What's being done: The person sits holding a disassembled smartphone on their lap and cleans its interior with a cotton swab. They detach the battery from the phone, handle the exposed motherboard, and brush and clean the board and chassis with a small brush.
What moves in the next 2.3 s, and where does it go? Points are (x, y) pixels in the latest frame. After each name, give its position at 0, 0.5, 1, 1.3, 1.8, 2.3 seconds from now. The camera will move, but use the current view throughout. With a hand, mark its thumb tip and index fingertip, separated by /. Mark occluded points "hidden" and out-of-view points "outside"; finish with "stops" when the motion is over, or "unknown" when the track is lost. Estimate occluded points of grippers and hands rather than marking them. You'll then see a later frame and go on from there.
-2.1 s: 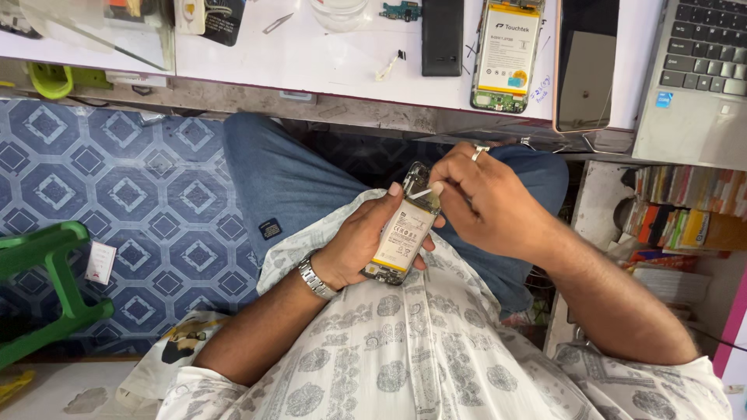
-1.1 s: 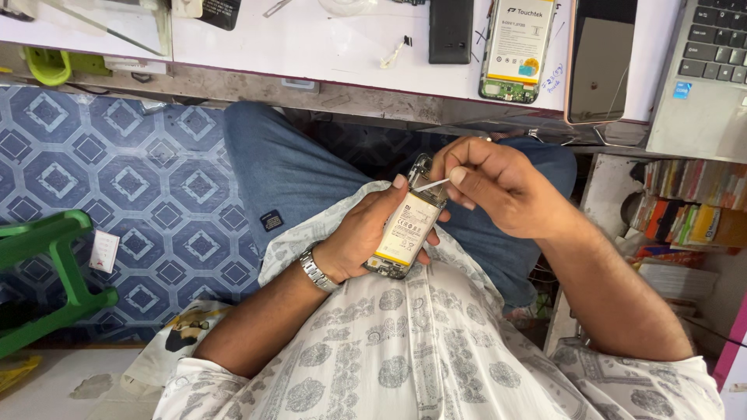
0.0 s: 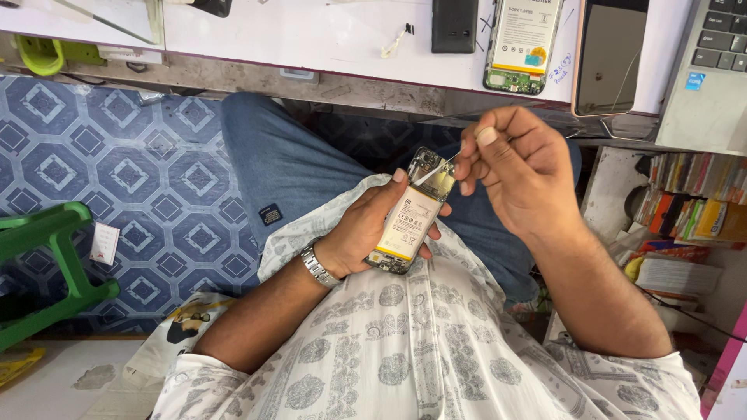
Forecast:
white stretchy adhesive strip: (439, 168) (454, 155) (464, 144) (470, 137) (478, 125) (486, 116)
right hand: (491, 132)/(482, 131) (529, 106)/(521, 106) (566, 77)/(554, 89) (591, 58)/(578, 71) (619, 30)/(606, 42) (649, 4)/(627, 25)

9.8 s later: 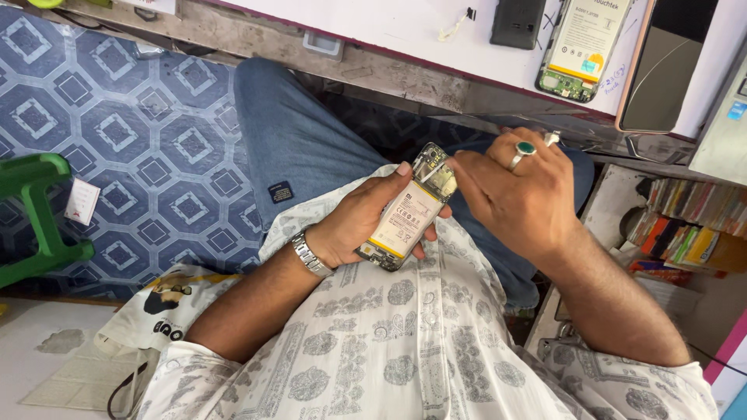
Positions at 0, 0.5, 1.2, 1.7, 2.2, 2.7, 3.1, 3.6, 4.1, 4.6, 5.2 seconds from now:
opened smartphone chassis: (409, 208) (412, 207) (416, 210) (419, 211) (413, 212) (404, 197) (387, 200) (386, 192) (410, 187) (411, 188) (402, 179)
white Mi battery with yellow edges: (405, 219) (408, 219) (411, 221) (413, 223) (409, 223) (399, 210) (383, 213) (382, 205) (406, 205) (409, 211) (550, 218)
white stretchy adhesive strip: (434, 171) (447, 163) (478, 149) (505, 124) (530, 136) (563, 153) hidden hidden hidden hidden hidden
left hand: (401, 164)/(444, 186) (405, 164)/(446, 188) (408, 166)/(451, 192) (412, 167)/(455, 196) (404, 170)/(448, 198) (389, 153)/(441, 179) (367, 156)/(421, 174) (359, 148)/(419, 162) (369, 151)/(444, 168) (376, 158)/(442, 169) (361, 141)/(436, 141)
right hand: (455, 166)/(459, 161) (480, 153)/(490, 153) (546, 122)/(560, 127) (594, 93)/(596, 89) (661, 60)/(656, 54) (592, 146)/(582, 144) (512, 0)/(520, 6) outside (454, 184)/(465, 171) (457, 182)/(460, 179) (596, 185)/(557, 173)

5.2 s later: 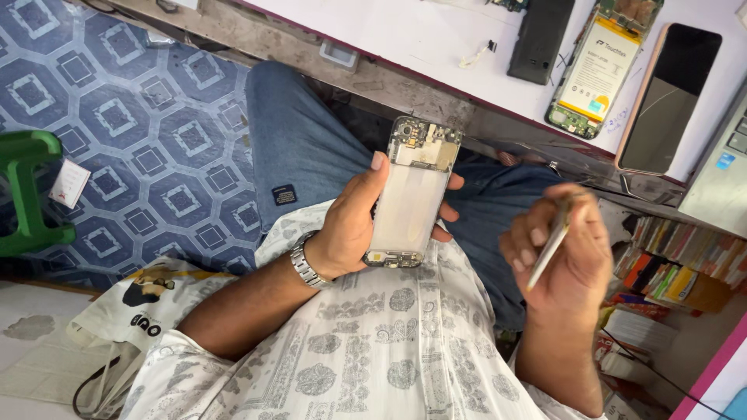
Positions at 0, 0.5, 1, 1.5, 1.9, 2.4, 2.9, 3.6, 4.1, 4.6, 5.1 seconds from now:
opened smartphone chassis: (411, 194) (395, 195) (386, 195) (391, 197) (417, 212) (420, 212) (423, 206) (415, 202) (420, 199) (427, 202) (428, 202)
white Mi battery with yellow edges: (549, 245) (536, 257) (494, 257) (472, 304) (446, 411) (452, 418) (454, 417) (470, 302) (450, 250) (421, 224) (422, 220)
left hand: (376, 153)/(446, 160) (356, 152)/(430, 159) (346, 152)/(420, 157) (350, 155)/(426, 161) (371, 173)/(453, 178) (374, 173)/(456, 179) (376, 167)/(459, 173) (373, 166)/(447, 178) (383, 168)/(448, 169) (390, 170)/(456, 178) (436, 208)/(450, 175)
right hand: (594, 218)/(558, 203) (592, 245)/(495, 228) (521, 279)/(490, 222) (507, 294)/(481, 281) (494, 396)/(481, 409) (486, 399)/(474, 413) (491, 404)/(477, 417) (505, 273)/(478, 264) (482, 240)/(481, 222) (448, 225)/(455, 208) (448, 238)/(440, 226)

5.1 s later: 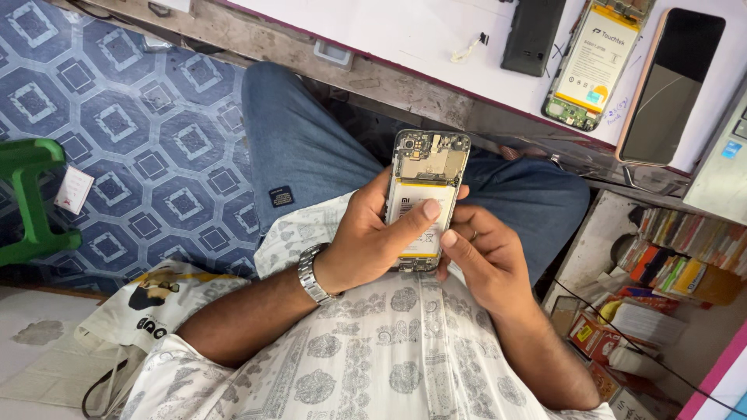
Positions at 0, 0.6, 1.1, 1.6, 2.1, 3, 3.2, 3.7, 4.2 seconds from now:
opened smartphone chassis: (424, 201) (434, 214) (444, 223) (445, 228) (445, 228) (446, 229) (445, 226) (446, 232) (446, 238)
white Mi battery with yellow edges: (419, 218) (427, 235) (435, 245) (437, 248) (437, 247) (437, 247) (437, 246) (438, 252) (439, 258)
left hand: (431, 206)/(446, 172) (437, 228)/(432, 201) (445, 249)/(439, 208) (448, 254)/(440, 202) (448, 255)/(438, 200) (450, 252)/(439, 202) (448, 250)/(438, 204) (450, 254)/(439, 218) (449, 253)/(443, 216)
right hand: (446, 236)/(438, 224) (482, 220)/(464, 218) (476, 221)/(469, 200) (471, 225)/(469, 208) (472, 220)/(470, 208) (469, 219)/(462, 199) (470, 221)/(464, 202) (468, 231)/(459, 201) (467, 234)/(457, 203)

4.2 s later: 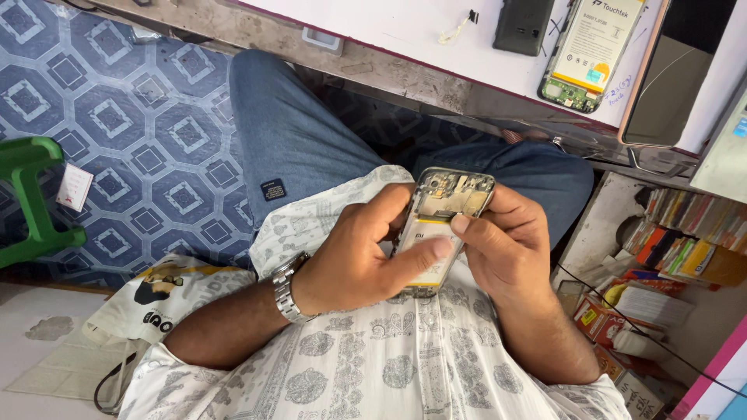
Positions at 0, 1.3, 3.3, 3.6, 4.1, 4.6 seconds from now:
opened smartphone chassis: (440, 230) (417, 252) (381, 236) (395, 231) (436, 245) (439, 258)
white Mi battery with yellow edges: (432, 252) (413, 270) (381, 253) (394, 247) (434, 270) (435, 282)
left hand: (442, 246)/(435, 207) (424, 231)/(415, 226) (372, 207)/(383, 201) (392, 201)/(379, 211) (429, 228)/(437, 203) (426, 248)/(432, 214)
right hand: (462, 225)/(451, 193) (464, 196)/(461, 186) outside (472, 197)/(465, 193) (466, 245)/(463, 242) (495, 250)/(494, 232)

